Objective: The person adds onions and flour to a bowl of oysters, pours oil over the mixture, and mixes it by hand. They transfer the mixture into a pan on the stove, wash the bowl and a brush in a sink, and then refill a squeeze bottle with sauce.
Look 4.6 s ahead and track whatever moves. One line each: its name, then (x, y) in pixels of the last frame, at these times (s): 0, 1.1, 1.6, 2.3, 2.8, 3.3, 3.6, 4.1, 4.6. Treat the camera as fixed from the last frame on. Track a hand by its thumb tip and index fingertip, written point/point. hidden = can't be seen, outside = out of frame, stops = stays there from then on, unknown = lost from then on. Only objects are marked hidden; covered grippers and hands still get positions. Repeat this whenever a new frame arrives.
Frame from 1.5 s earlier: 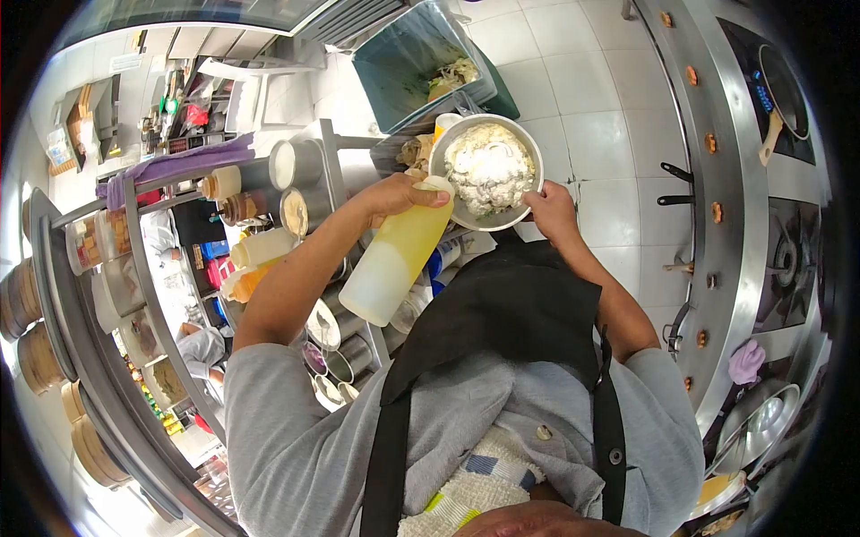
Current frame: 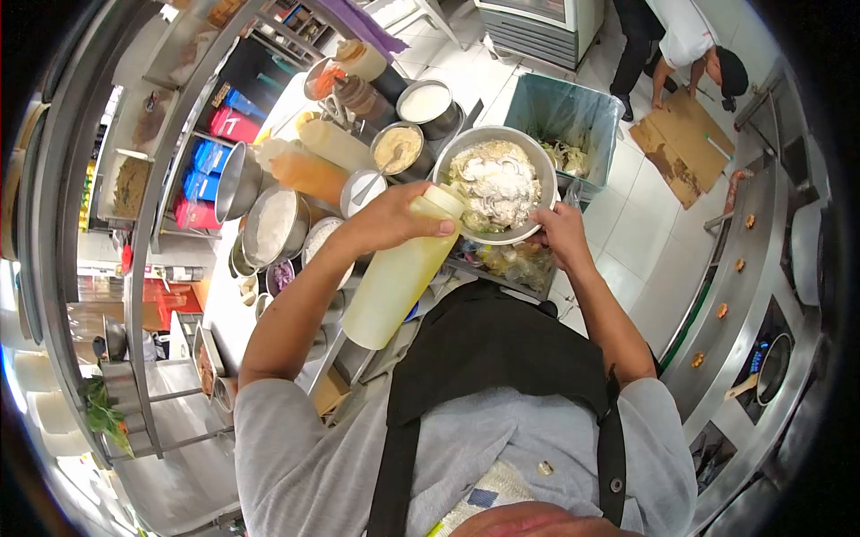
steel mixing bowl: (494, 184) (477, 187) (463, 177) (481, 181) (548, 226) (573, 270) (649, 358) (694, 432) (695, 429)
squeeze bottle of yellow oil: (402, 268) (367, 279) (351, 244) (229, 54) (313, 47) hidden hidden hidden hidden
left hand: (452, 227)/(447, 201) (419, 239)/(416, 217) (362, 212)/(353, 160) (253, 59)/(211, 43) (313, 37)/(298, 27) (343, 82)/(336, 61) (310, 93)/(320, 74) (680, 330)/(694, 312) (679, 433)/(697, 439)
right hand: (535, 213)/(529, 211) (518, 207)/(514, 208) (504, 195)/(500, 191) (522, 208)/(516, 200) (563, 270)/(564, 260) (565, 316)/(567, 311) (622, 387)/(624, 383) (672, 446)/(669, 439) (670, 441)/(666, 432)

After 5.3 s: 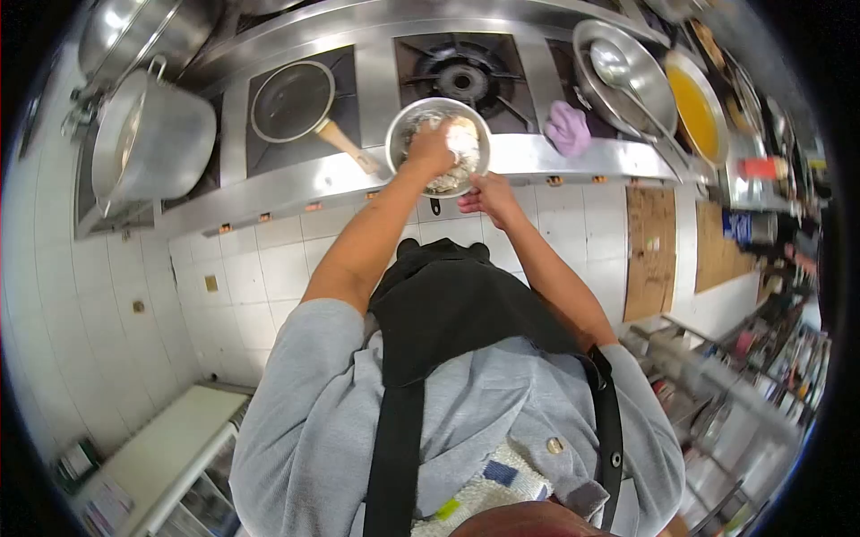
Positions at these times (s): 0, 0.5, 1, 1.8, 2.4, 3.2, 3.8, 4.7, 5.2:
steel mixing bowl: (438, 148) (443, 146) (447, 144) (450, 148) (452, 142) (455, 141) (456, 144) (457, 141) (456, 137)
left hand: (451, 162)/(448, 119) (458, 157)/(462, 127) (448, 167)/(471, 139) (460, 153)/(457, 120) (456, 147)/(468, 127) (442, 141)/(464, 125) (451, 139)/(463, 119) (471, 156)/(478, 131) (470, 155)/(479, 138)
right hand: (472, 175)/(467, 181) (478, 169)/(472, 175) (483, 166)/(476, 171) (483, 173)/(475, 179) (487, 165)/(477, 171) stops

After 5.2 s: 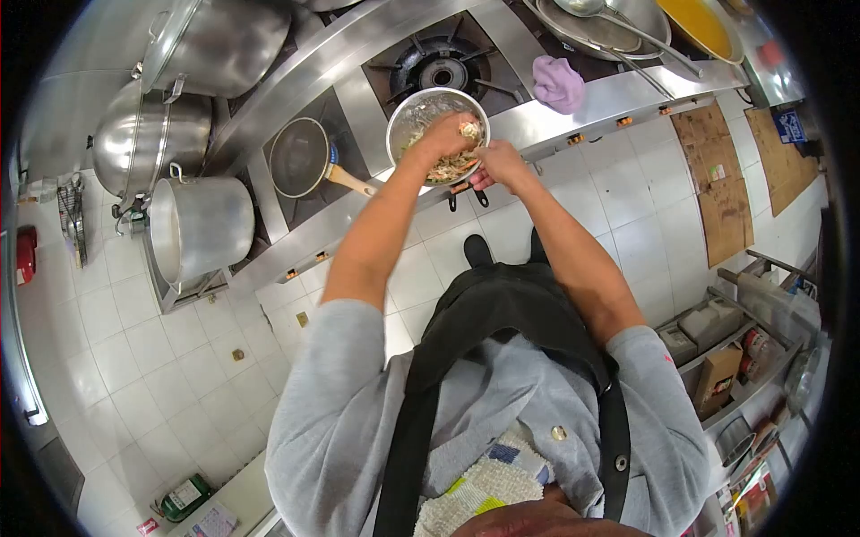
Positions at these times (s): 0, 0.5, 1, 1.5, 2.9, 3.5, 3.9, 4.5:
left hand: (465, 146)/(471, 125) (435, 145)/(450, 113) (448, 155)/(472, 136) (461, 145)/(454, 110) (461, 138)/(463, 123) (453, 149)/(462, 124) (455, 136)/(451, 114) (456, 132)/(457, 119)

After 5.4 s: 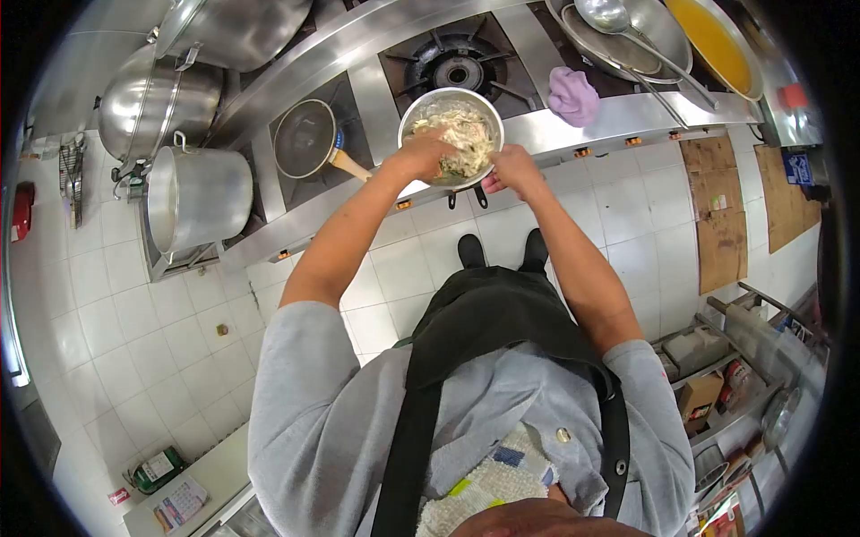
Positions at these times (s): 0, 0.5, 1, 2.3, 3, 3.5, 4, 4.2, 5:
steel mixing bowl: (451, 138) (454, 139) (413, 129) (297, 130) (273, 81) (275, 77) (281, 82) (285, 83) (287, 61)
left hand: (438, 162)/(462, 150) (452, 156)/(473, 138) (421, 119)/(400, 104) (300, 131)/(304, 121) (313, 141)/(311, 136) (301, 149)/(303, 149) (305, 155)/(309, 162) (293, 138)/(299, 138) (240, 159)/(251, 163)
right hand: (489, 154)/(486, 161) (490, 153)/(488, 161) (442, 120)/(452, 125) (269, 121)/(266, 115) (249, 73)/(250, 68) (248, 65)/(250, 58) (255, 70)/(258, 62) (262, 72)/(264, 64) (283, 67)/(293, 64)

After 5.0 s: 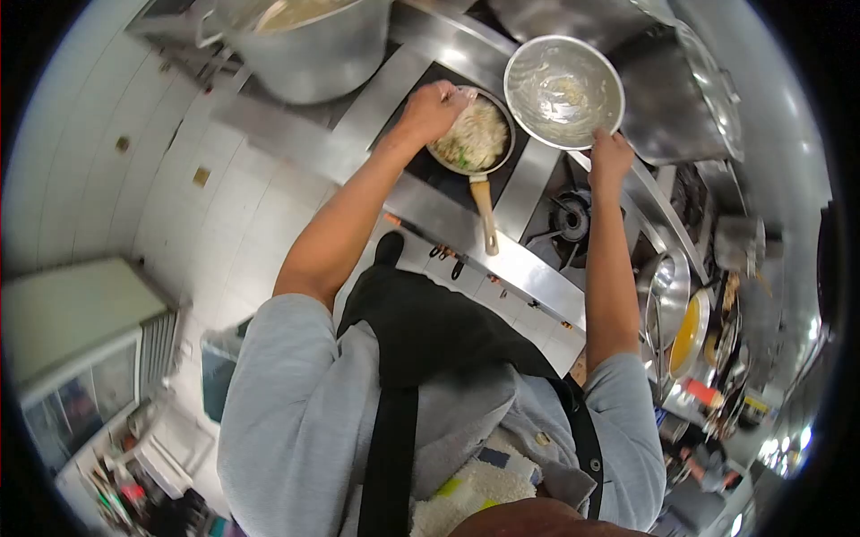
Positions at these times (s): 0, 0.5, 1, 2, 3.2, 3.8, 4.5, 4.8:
steel mixing bowl: (564, 93) (237, 291) (174, 365) (91, 226) outside outside outside outside
left hand: (471, 100)/(452, 105) (216, 334)/(214, 336) (168, 392)/(175, 394) (80, 237)/(86, 247) outside outside outside outside
right hand: (594, 129)/(591, 130) (301, 286)/(305, 283) (397, 216)/(395, 221) (268, 158)/(278, 163) outside outside outside outside

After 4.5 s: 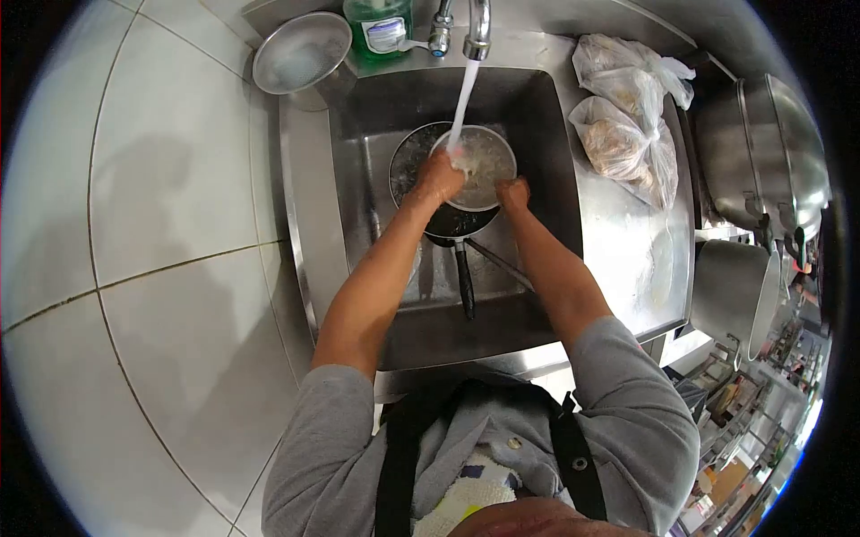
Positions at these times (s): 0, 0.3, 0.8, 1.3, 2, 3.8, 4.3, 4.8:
steel mixing bowl: (474, 168) (458, 146) (451, 149) (458, 155) (454, 158) hidden hidden hidden
left hand: (459, 170)/(460, 154) (467, 180)/(465, 173) (463, 162)/(464, 147) (452, 144)/(451, 143) (463, 151)/(462, 143) unknown
right hand: (494, 179)/(509, 180) (477, 144)/(492, 156) (484, 167)/(483, 145) (449, 121)/(463, 118) (489, 171)/(489, 159) unknown

